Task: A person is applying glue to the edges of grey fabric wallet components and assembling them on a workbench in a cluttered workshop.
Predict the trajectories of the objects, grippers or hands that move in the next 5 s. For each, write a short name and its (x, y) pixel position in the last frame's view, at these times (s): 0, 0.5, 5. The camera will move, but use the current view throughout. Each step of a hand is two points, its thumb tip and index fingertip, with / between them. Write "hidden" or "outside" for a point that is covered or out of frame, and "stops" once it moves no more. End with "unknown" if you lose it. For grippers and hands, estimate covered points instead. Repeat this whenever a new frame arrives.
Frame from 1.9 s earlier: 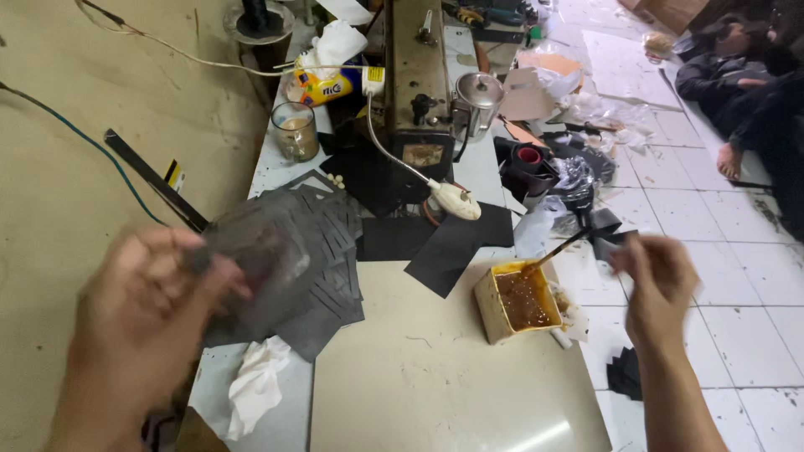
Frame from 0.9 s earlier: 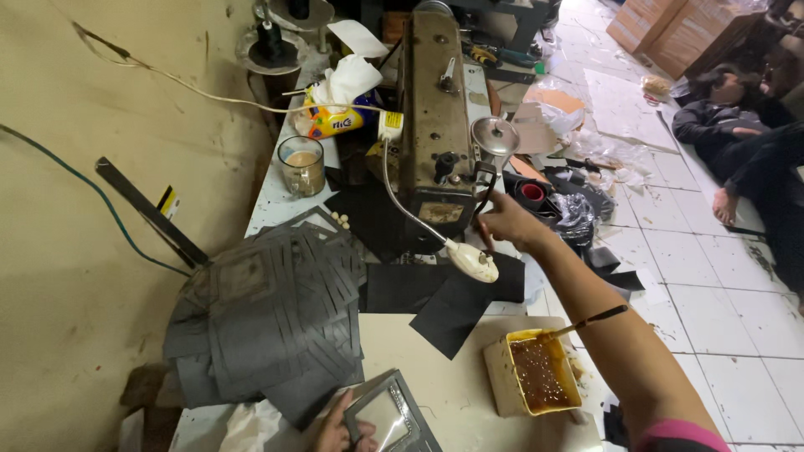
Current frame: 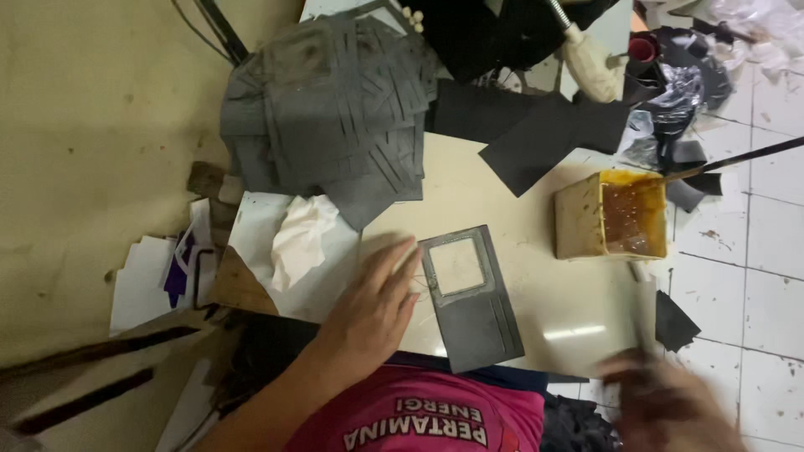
scissors with orange-brown handles: (648, 358) (489, 381) (582, 39)
left hand: (420, 301)/(425, 257) (425, 324)/(427, 309) outside
right hand: (625, 415)/(620, 403) (540, 380)/(468, 395) unknown

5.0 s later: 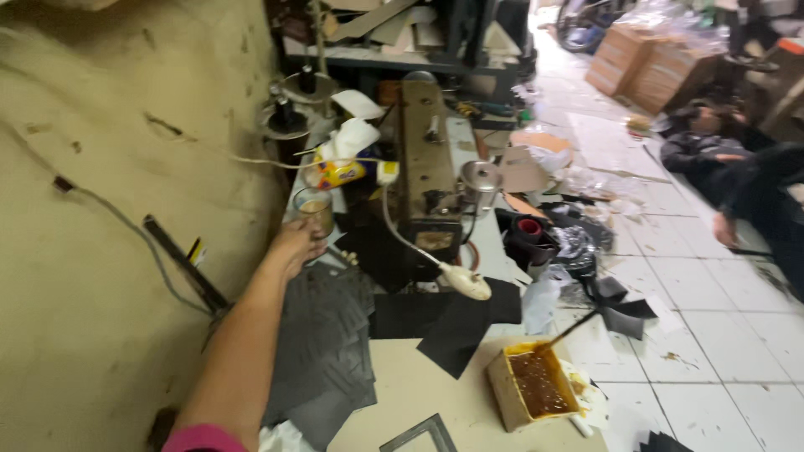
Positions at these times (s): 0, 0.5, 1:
glass mug of milky coffee: (315, 211) (307, 214) (351, 322)
left hand: (317, 224)/(321, 227) (303, 225)/(312, 236) (322, 352)/(325, 383)

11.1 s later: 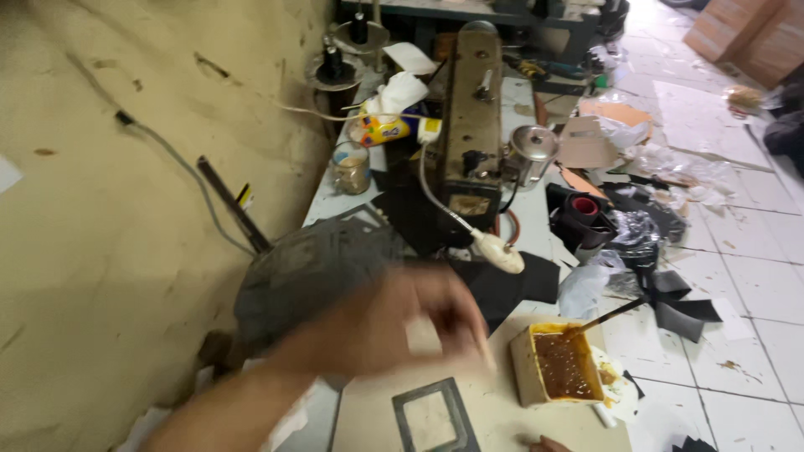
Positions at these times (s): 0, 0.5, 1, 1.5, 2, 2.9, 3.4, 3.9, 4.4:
grey wallet panel with clear window: (437, 424) (437, 424) (437, 424) (449, 448) outside (425, 440) (438, 436) stops
white glue applicator stick: (604, 416) (604, 416) (604, 416) (604, 416) (613, 398) (661, 430) (634, 387) (572, 350) (574, 361)

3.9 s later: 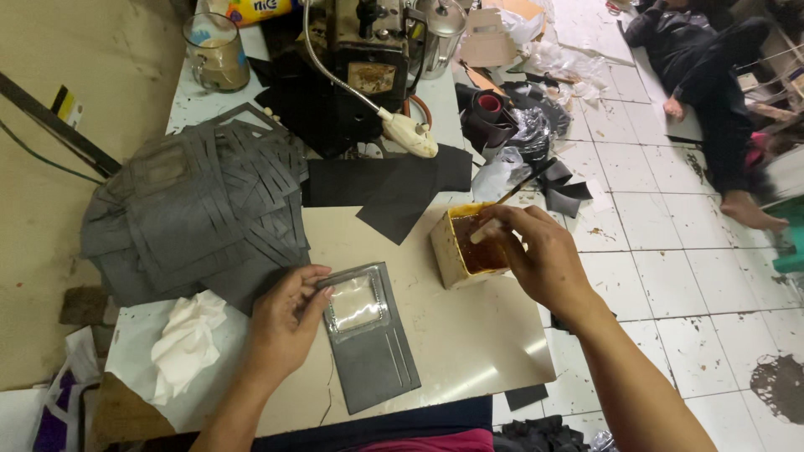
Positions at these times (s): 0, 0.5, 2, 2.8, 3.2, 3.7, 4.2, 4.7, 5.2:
white glue applicator stick: (486, 230) (488, 239) (732, 185) (521, 283) (655, 287) (393, 308) (391, 308) (393, 340) (396, 343)
left hand: (330, 301)/(331, 280) (329, 298)/(330, 278) (350, 314)/(336, 280) (352, 314)/(340, 280) (347, 315)/(337, 282) stops
right hand: (495, 235)/(485, 220) (497, 240)/(487, 227) outside/(757, 129) (534, 277)/(514, 261) (648, 238)/(652, 262) (396, 305)/(388, 293) (391, 309)/(385, 299) (393, 339)/(387, 330) (400, 346)/(395, 337)

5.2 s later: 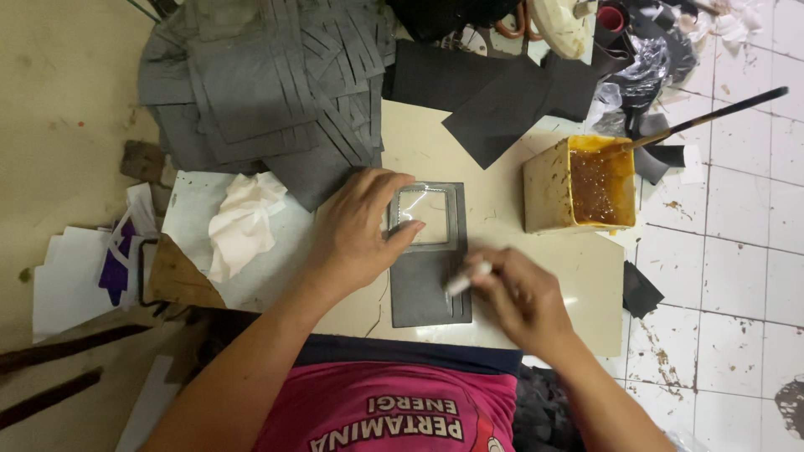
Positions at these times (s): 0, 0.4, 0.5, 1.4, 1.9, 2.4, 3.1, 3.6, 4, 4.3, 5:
grey wallet panel with clear window: (430, 254) (430, 254) (430, 255) (432, 252) (431, 253) (430, 252) (432, 252) (431, 253) (433, 253) (431, 252) (434, 235)
white glue applicator stick: (466, 279) (459, 291) (462, 299) (454, 278) (459, 291) (460, 305) (469, 312) (561, 334) (519, 318) (465, 309) (701, 205)
left hand: (416, 233)/(411, 188) (417, 235)/(411, 187) (417, 232)/(411, 188) (421, 232)/(411, 190) (419, 232)/(412, 189) (421, 232)/(412, 189) (421, 233)/(415, 188) (419, 234)/(411, 187) (420, 233)/(409, 184) (418, 231)/(410, 180) (390, 234)/(382, 209)
right hand: (472, 284)/(468, 272) (456, 295)/(452, 285) (462, 299)/(457, 290) (457, 293)/(451, 275) (462, 302)/(456, 286) (466, 318)/(460, 301) (471, 324)/(465, 309) (571, 340)/(563, 326) (528, 322)/(522, 308) (472, 317)/(466, 303) (712, 212)/(714, 201)

